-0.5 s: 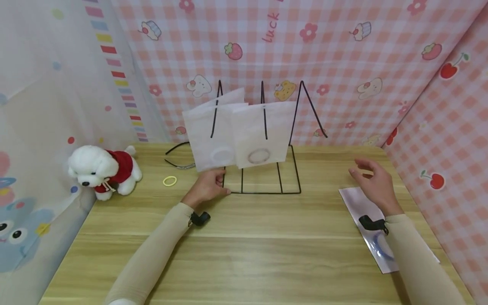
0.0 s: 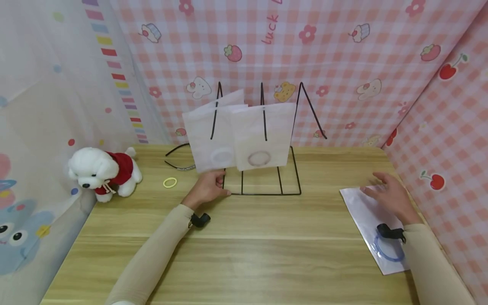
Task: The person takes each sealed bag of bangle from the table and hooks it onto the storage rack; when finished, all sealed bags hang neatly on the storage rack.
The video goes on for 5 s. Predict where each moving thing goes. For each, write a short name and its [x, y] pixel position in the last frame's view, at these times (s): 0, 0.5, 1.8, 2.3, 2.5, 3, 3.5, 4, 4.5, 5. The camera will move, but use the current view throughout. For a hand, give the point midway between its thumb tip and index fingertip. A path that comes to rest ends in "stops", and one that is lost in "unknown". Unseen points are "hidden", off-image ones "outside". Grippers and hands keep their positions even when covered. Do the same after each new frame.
sealed white bag with blue bangle: [385, 227] [385, 227] [384, 227] [372, 218] [369, 214] [354, 203] [345, 182] [329, 175] [320, 161] [311, 147]
right hand: [360, 178] [371, 190] [383, 186] [383, 186] [377, 182] [369, 173] [360, 165] [347, 152] [337, 138] [329, 125]

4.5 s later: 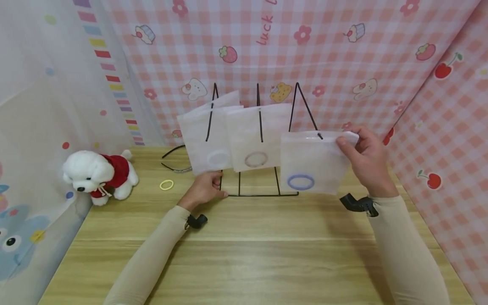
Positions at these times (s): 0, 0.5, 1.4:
sealed white bag with blue bangle: [315, 163] [306, 148] [298, 135]
right hand: [333, 138] [325, 126] [319, 113]

